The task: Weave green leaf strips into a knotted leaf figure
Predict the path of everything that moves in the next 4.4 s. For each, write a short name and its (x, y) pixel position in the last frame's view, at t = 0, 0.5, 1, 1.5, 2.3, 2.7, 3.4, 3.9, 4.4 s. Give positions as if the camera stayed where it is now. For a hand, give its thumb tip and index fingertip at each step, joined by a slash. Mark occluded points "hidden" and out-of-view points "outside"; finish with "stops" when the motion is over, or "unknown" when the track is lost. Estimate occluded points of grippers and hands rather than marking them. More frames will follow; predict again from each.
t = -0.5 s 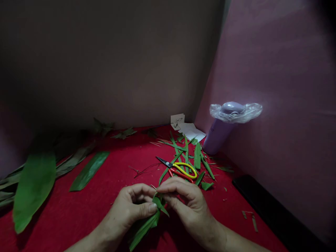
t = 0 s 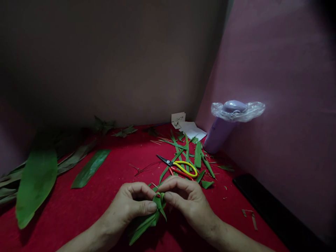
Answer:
left hand: (160, 207)/(156, 201) (158, 206)/(155, 200) (158, 209)/(155, 202) (158, 212)/(156, 205) (159, 215)/(157, 204) (160, 211)/(160, 199) (158, 201)/(157, 189) (160, 202)/(160, 194) (159, 203)/(160, 194)
right hand: (164, 194)/(158, 193) (165, 195)/(159, 194) (163, 196)/(159, 196) (163, 197)/(159, 197) (162, 200)/(162, 202) (166, 193)/(165, 198) (166, 199)/(163, 205) (166, 204)/(164, 208) (167, 202)/(167, 206)

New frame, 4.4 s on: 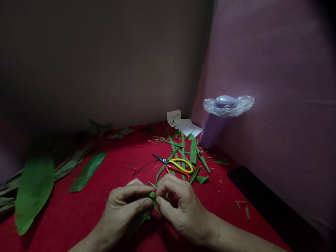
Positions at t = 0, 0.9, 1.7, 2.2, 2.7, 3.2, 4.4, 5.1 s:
left hand: (153, 202)/(154, 193) (157, 199)/(156, 200) (151, 193)/(150, 196) (150, 194)/(152, 196) (151, 198)/(152, 200) (151, 199)/(148, 203) (154, 196)/(154, 201) (148, 193)/(147, 194)
right hand: (161, 200)/(161, 205) (161, 200)/(159, 205) (156, 194)/(155, 199) (157, 199)/(156, 198) (163, 206)/(156, 203) (160, 207)/(152, 203) (160, 209)/(150, 201) (158, 200)/(152, 205)

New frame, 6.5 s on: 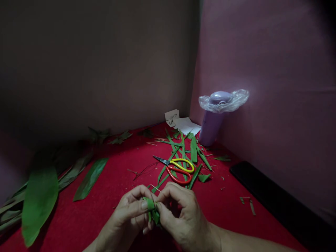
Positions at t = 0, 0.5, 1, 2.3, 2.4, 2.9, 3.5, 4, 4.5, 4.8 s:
knotted green leaf figure: (153, 211) (153, 210) (155, 204) (151, 203) (150, 203) (151, 202) (153, 204) (151, 202) (153, 205) (153, 206)
right hand: (162, 205)/(159, 211) (161, 206)/(158, 213) (160, 198)/(162, 208) (160, 199)/(162, 207) (160, 198)/(161, 203) (159, 201)/(157, 209) (162, 200)/(163, 210) (161, 195)/(156, 199) (160, 199)/(161, 208) (161, 200)/(162, 209)

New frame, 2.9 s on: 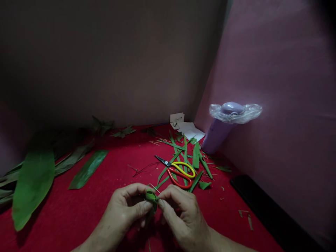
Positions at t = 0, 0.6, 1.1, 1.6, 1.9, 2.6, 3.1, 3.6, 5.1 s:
knotted green leaf figure: (152, 202) (154, 204) (152, 202) (154, 205) stops
left hand: (156, 202)/(154, 198) (157, 199)/(153, 203) (154, 194)/(152, 199) (156, 197)/(156, 200) (158, 200)/(154, 204) (159, 201)/(158, 199) (157, 199)/(156, 201) (157, 199)/(156, 200) (154, 209)/(154, 200)
right hand: (161, 202)/(157, 209) (163, 201)/(164, 211) (163, 196)/(158, 199) (162, 200)/(162, 209) (162, 201)/(163, 210) (162, 202)/(162, 210) (163, 202)/(163, 210) (163, 201)/(164, 210) (163, 199)/(159, 206)

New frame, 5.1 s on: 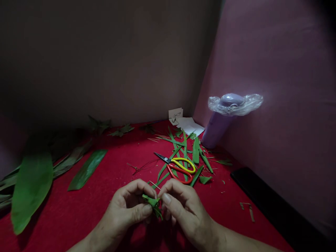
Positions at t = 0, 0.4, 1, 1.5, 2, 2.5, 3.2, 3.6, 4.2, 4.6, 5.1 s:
left hand: (153, 207)/(153, 198) (154, 211)/(154, 201) (156, 207)/(155, 203) (157, 209)/(155, 209) (157, 207)/(155, 210) (160, 204)/(162, 205) (156, 196)/(154, 204) (159, 202)/(158, 207) (161, 200)/(158, 208) (159, 201)/(155, 208) (161, 205)/(157, 213)
right hand: (162, 196)/(159, 204) (157, 200)/(162, 206) (158, 198)/(162, 205) (157, 200)/(162, 206) (157, 199)/(161, 207) (160, 194)/(164, 200) (158, 194)/(160, 197) (157, 194)/(160, 199) (160, 188)/(159, 194) (157, 194)/(159, 198) (155, 195)/(160, 198)

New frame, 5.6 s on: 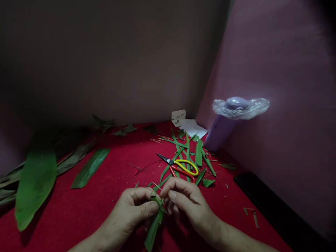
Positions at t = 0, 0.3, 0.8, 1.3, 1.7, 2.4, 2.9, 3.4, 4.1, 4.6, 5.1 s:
knotted green leaf figure: (158, 209) (161, 211) (163, 215) (162, 214) (160, 212) (158, 215) stops
left hand: (162, 203)/(159, 210) (162, 207)/(161, 214) (165, 213)/(165, 215) (167, 213)/(164, 214) (166, 209)/(161, 210) (167, 210)/(160, 209) (169, 211)/(161, 209) (168, 210)/(162, 209) (168, 215)/(164, 214) (166, 206)/(161, 209) (162, 207)/(165, 215)
right hand: (166, 193)/(163, 198) (163, 199)/(165, 202) (164, 198)/(167, 203) (166, 196)/(163, 198) (164, 200)/(164, 204) (160, 203)/(162, 201) (159, 208)/(163, 204) (159, 201)/(162, 200) (159, 199)/(164, 202) (166, 203)/(164, 208) (167, 205)/(162, 208)

